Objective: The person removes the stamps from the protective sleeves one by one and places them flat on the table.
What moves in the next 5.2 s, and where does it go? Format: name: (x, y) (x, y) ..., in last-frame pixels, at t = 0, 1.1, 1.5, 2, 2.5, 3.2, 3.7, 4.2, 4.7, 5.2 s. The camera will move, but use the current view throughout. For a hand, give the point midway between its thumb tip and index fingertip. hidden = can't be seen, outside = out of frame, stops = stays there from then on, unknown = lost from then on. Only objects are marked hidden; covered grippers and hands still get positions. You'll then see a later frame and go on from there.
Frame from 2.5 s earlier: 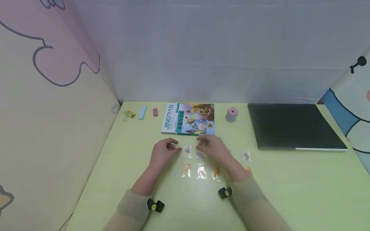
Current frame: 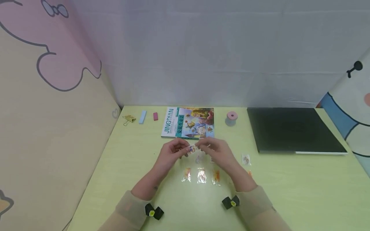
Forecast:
white stamp with dark red picture: (193, 150) (199, 147) (196, 140) (188, 146) (185, 147) stops
clear plastic stamp sleeve: (191, 150) (190, 151) (184, 156) (184, 157) (185, 157) (186, 158) hidden hidden hidden hidden
left hand: (188, 147) (187, 148) (180, 152) (178, 159) (178, 161) (183, 155) (198, 155) stops
right hand: (198, 145) (200, 144) (198, 140) (189, 144) (187, 145) (196, 141) (204, 153) (202, 155) (203, 151) (202, 151)

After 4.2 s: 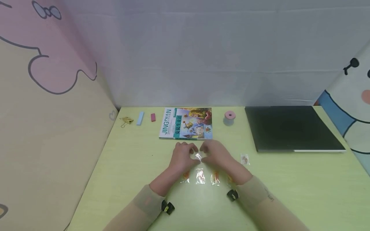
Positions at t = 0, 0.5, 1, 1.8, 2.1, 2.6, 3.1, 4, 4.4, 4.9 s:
pale lilac stamp: (199, 158) (198, 157) (198, 158) (202, 148) (203, 149) (203, 149) (202, 149) (207, 143) (202, 143) (198, 147)
clear plastic stamp sleeve: (199, 157) (198, 156) (198, 157) (201, 148) (202, 149) (202, 149) (201, 149) (198, 149) (199, 159) (198, 160)
left hand: (197, 157) (197, 156) (198, 157) (196, 147) (197, 148) (198, 148) (198, 148) (193, 149) (194, 158) (192, 161)
right hand: (201, 155) (201, 152) (200, 152) (205, 148) (205, 148) (205, 148) (203, 148) (210, 140) (207, 143) (204, 149)

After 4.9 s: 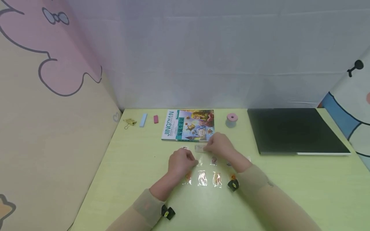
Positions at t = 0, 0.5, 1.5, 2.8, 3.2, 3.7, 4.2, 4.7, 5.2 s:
white stamp with pink picture: (214, 160) (214, 160) (215, 159) (215, 152) (214, 152) (213, 154) (213, 154) (216, 153) (221, 148)
clear plastic stamp sleeve: (214, 160) (214, 160) (215, 158) (215, 152) stops
left hand: (194, 162) (194, 163) (214, 156) (212, 150) (211, 148) (212, 148) (214, 149) (212, 150) (208, 153)
right hand: (206, 151) (206, 151) (216, 157) (215, 151) (216, 149) (215, 149) (216, 154) (218, 150) (223, 146)

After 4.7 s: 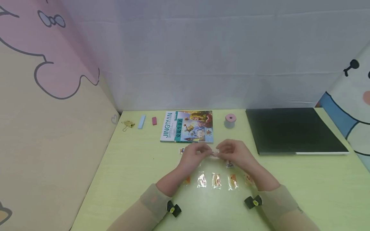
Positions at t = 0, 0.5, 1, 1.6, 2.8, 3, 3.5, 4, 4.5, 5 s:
white stamp with pink picture: (214, 154) (220, 149) (220, 147) (215, 151) hidden hidden hidden hidden hidden hidden
white stamp with purple figure: (230, 164) (230, 164) (230, 164) (230, 164) (230, 164) (230, 164) (230, 161) (230, 160) (230, 159) (231, 152)
clear plastic stamp sleeve: (213, 154) (213, 153) (212, 161) (214, 164) hidden hidden hidden hidden hidden hidden
clear plastic stamp sleeve: (230, 164) (230, 164) (230, 164) (230, 164) (230, 164) (230, 164) (230, 159) (230, 159) (230, 158) (231, 151)
left hand: (211, 151) (207, 155) (208, 161) (208, 164) (222, 158) (228, 157) (229, 158) (228, 159) (228, 153) (229, 149)
right hand: (217, 151) (222, 147) (222, 146) (220, 153) (230, 153) (231, 157) (231, 159) (229, 159) (232, 154) (235, 148)

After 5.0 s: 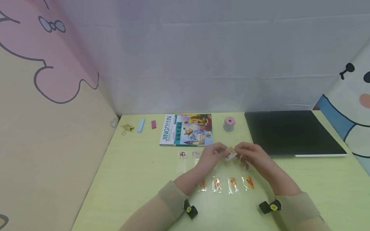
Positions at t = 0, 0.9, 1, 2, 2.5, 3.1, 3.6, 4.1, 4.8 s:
white stamp with purple figure: (231, 155) (232, 156) (232, 156) (230, 156) (233, 156) (238, 144) (230, 149) (227, 152) (227, 151)
clear plastic stamp sleeve: (231, 154) (232, 156) (232, 156) (230, 156) (230, 157) (227, 162) (229, 167) stops
left hand: (228, 151) (231, 153) (230, 153) (229, 154) (227, 156) (223, 161) (225, 169) (223, 170) (226, 167)
right hand: (235, 151) (236, 153) (237, 153) (234, 154) (238, 150) (243, 142) (234, 151) (233, 154) (237, 151)

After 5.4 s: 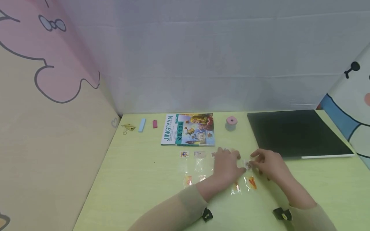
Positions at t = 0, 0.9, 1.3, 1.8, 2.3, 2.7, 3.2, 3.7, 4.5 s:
white stamp with brown picture: (249, 166) (248, 167) (248, 168) (249, 189) (250, 186) (250, 184) (254, 164) stops
clear plastic stamp sleeve: (248, 165) (248, 166) (248, 168) (248, 188) (249, 186) (249, 183) (254, 163) stops
left hand: (242, 163) (244, 165) (245, 167) (248, 168) (243, 169) (243, 168) (249, 161) (250, 160) (247, 161)
right hand: (249, 160) (250, 165) (252, 165) (251, 166) (251, 188) (251, 183) (254, 161) stops

